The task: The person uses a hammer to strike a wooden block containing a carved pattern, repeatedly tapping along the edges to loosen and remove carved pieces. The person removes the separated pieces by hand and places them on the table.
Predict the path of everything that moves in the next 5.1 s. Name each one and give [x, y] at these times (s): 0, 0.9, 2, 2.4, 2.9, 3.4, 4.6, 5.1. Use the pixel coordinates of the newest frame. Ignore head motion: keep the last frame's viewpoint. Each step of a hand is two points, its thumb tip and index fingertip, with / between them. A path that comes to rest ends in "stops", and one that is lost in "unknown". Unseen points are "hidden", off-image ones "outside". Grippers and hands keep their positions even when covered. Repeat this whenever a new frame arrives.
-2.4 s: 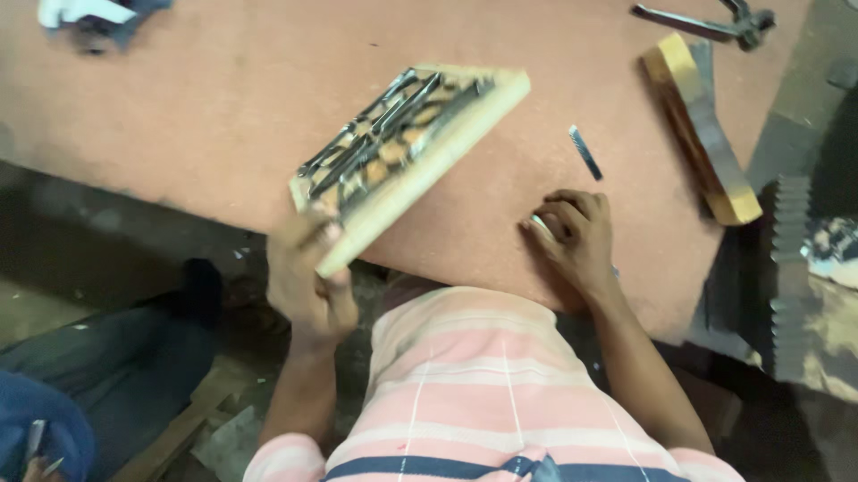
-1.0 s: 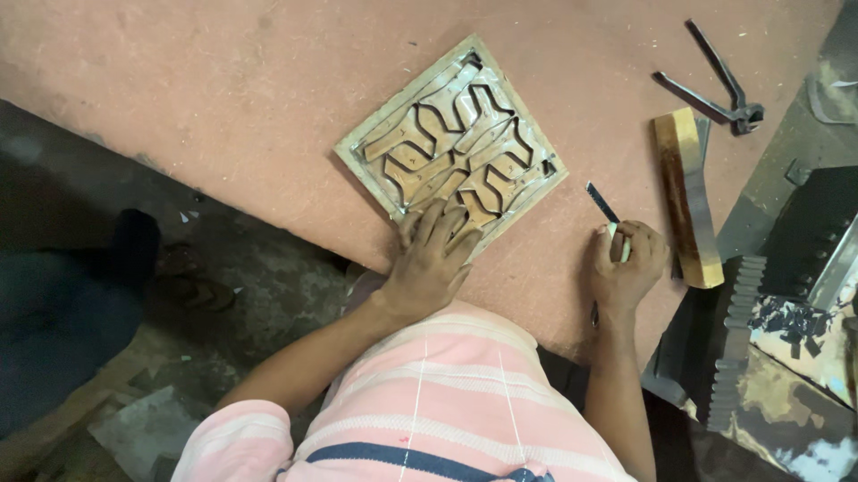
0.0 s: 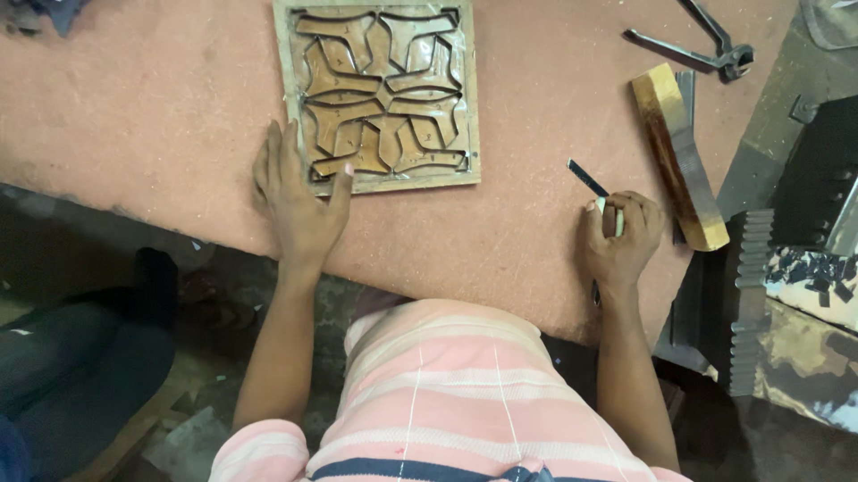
square wooden die board with patterned blades: [381, 94] [410, 62] [471, 94] [450, 58] [443, 47] [468, 15] [464, 49] [435, 63]
left hand: [347, 169]/[289, 123] [372, 55]/outside [463, 199]/[467, 157] [364, 119]/[377, 94] [483, 169]/[456, 104] [461, 195]/[428, 145] [481, 185]/[475, 131] [489, 187]/[482, 130]
right hand: [593, 204]/[606, 201] [596, 199]/[611, 198] [595, 195]/[607, 195] [586, 202]/[609, 175] [584, 201]/[604, 175] [550, 191]/[559, 192] [581, 257]/[591, 243] [590, 276]/[598, 265]

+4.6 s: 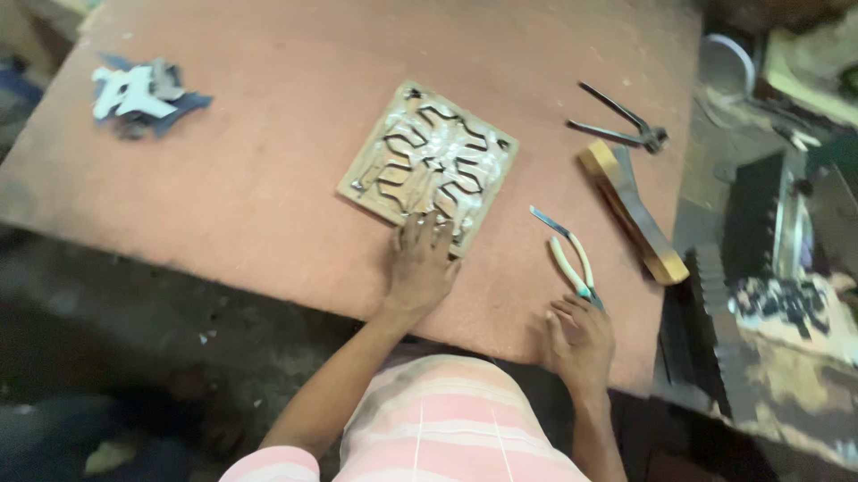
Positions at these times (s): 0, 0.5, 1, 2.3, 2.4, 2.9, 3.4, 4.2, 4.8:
square wooden die board with patterned blades: [430, 165] [400, 178] [383, 161] stops
white-handled cutting pliers: [576, 272] [576, 272] [576, 272] [695, 237] [656, 245] [649, 247] [636, 247] [672, 173] [587, 194]
long wooden block: [633, 212] [633, 212] [633, 212] [633, 212] [633, 212] [647, 215] [627, 235] [678, 172] [596, 187]
hammer with white-wrapped wooden handle: hidden outside outside outside outside outside outside outside [821, 373]
left hand: [460, 264]/[449, 221] [466, 265]/[454, 221] [577, 294]/[571, 247] [747, 281]/[702, 224] [721, 264]/[661, 214] [709, 260]/[697, 233] [677, 270]/[628, 218] [676, 226]/[664, 176] [386, 322]/[357, 296]
right hand: [553, 313]/[558, 300] [564, 329]/[569, 319] [658, 331]/[666, 319] outside outside outside [805, 369]/[814, 368] outside [586, 356]/[589, 344]

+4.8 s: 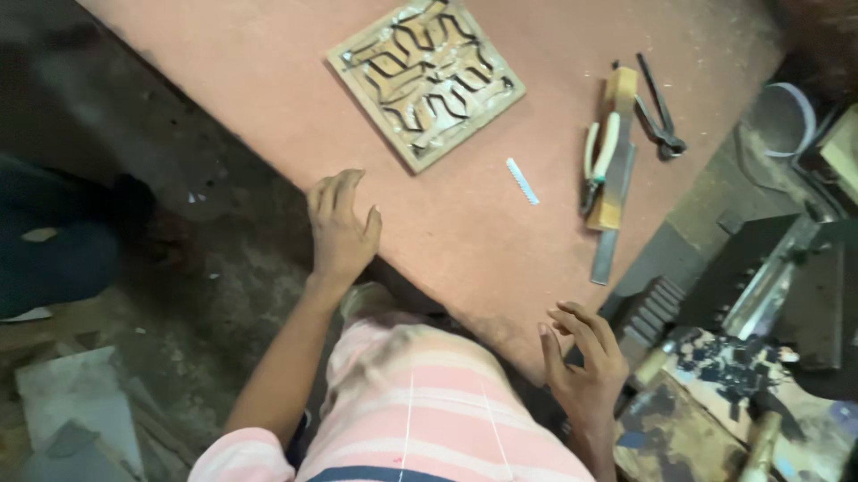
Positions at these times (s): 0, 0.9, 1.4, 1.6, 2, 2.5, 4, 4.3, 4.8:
square wooden die board with patterned blades: [426, 75] [461, 112] [406, 175] [390, 190] [395, 194] [367, 158] [442, 107] [431, 109] [420, 104]
hammer with white-wrapped wooden handle: [761, 453] [761, 453] [761, 453] [761, 453] [761, 453] [761, 453] [640, 337] [601, 316] [588, 325]
left hand: [374, 211]/[358, 169] [461, 205]/[476, 165] [428, 247]/[433, 200] [397, 255]/[397, 225] [389, 283]/[382, 278] [361, 221]/[347, 193] [354, 151]/[362, 97] [348, 144]/[359, 91] [341, 143]/[350, 90]
right hand: [552, 322]/[561, 311] [496, 324]/[503, 321] [541, 281]/[547, 276] [521, 267]/[526, 263] [517, 275]/[523, 272] [588, 319]/[587, 315] [617, 300]/[608, 312] [573, 273]/[571, 291] [552, 279]/[553, 297]

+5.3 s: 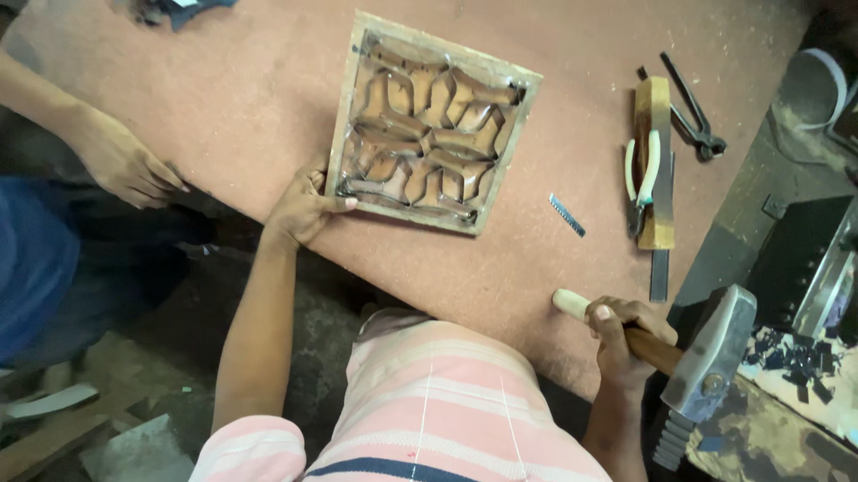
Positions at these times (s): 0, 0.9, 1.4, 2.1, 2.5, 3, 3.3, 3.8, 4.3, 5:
square wooden die board with patterned blades: [429, 130] [432, 134] [430, 137] [431, 133] [430, 131] [432, 128] [435, 129] [437, 112] [406, 119] [406, 152]
hammer with white-wrapped wooden handle: [650, 348] [656, 347] [661, 348] [656, 350] [658, 352] [667, 349] [675, 333] [676, 323] [662, 325] [554, 245]
left hand: [353, 204]/[355, 158] [358, 203]/[360, 157] [358, 204]/[359, 156] [357, 200]/[357, 154] [357, 198]/[358, 154] [360, 200]/[362, 154] [369, 188]/[369, 148] [414, 176]/[398, 145] [396, 184]/[376, 151] [408, 251]/[384, 200]
right hand: [604, 303]/[605, 326] [604, 305]/[606, 328] [611, 302]/[608, 322] [612, 301]/[606, 321] [612, 303]/[607, 320] [615, 303]/[612, 325] [614, 298]/[615, 319] [612, 296]/[614, 317] [595, 294]/[601, 310] [534, 277]/[527, 282]

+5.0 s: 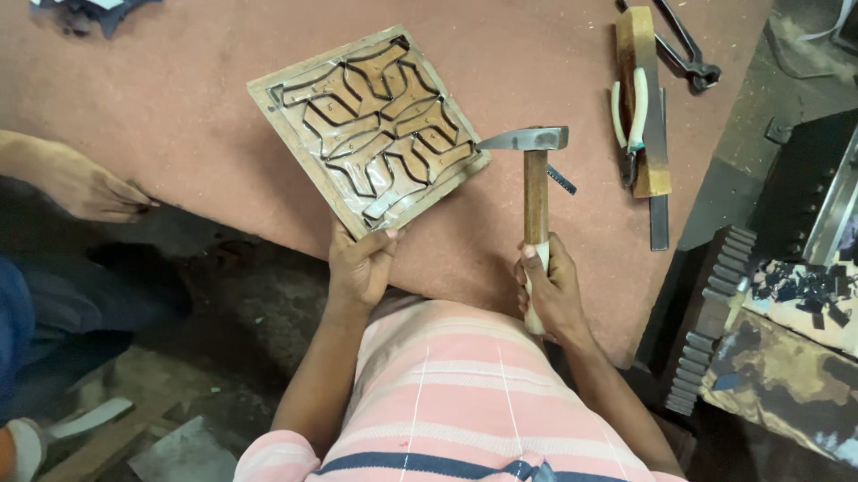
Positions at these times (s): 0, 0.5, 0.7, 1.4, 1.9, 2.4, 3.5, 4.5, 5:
square wooden die board with patterned blades: [373, 131] [370, 142] [368, 142] [377, 146] [370, 142] [383, 139] [455, 121] [403, 71] [395, 116]
hammer with white-wrapped wooden handle: [536, 214] [511, 219] [573, 204] [533, 227] [509, 224] [554, 232] [485, 213] [544, 216] [544, 190]
left hand: [391, 237]/[358, 186] [391, 238]/[353, 196] [389, 239]/[348, 198] [395, 237]/[350, 191] [398, 234]/[349, 188] [349, 185]/[333, 151] [425, 68]/[433, 57] [346, 76]/[343, 41] [393, 177]/[362, 132]
right hand: [526, 245]/[521, 251] [511, 251]/[512, 255] [553, 247]/[548, 245] [522, 258]/[522, 271] [516, 255]/[516, 270] [539, 265]/[538, 273] [490, 229]/[498, 229] [535, 230]/[532, 237] [538, 196]/[525, 207]

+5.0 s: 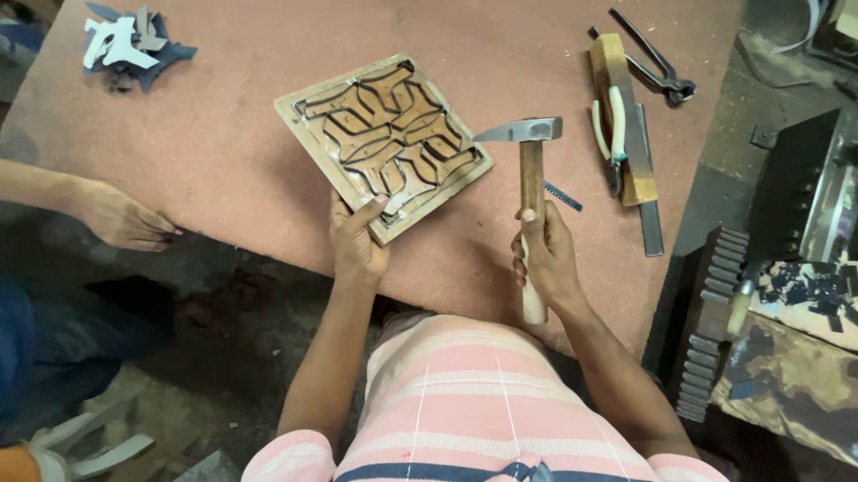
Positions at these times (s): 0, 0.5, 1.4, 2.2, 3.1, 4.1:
square wooden die board with patterned blades: [386, 145] [392, 146] [401, 168] [425, 190] [418, 188] [345, 115]
hammer with white-wrapped wooden handle: [532, 204] [528, 214] [520, 230] [534, 249] [519, 246] [569, 208]
left hand: [387, 202]/[356, 161] [395, 197]/[364, 152] [426, 247]/[389, 208] [477, 276]/[441, 253] [466, 276]/[432, 247] [267, 154]/[282, 131]
right hand: [526, 209]/[516, 220] [522, 214]/[518, 231] [519, 234]/[514, 249] [525, 250]/[520, 259] [514, 253]/[515, 263] [513, 209]/[513, 174]

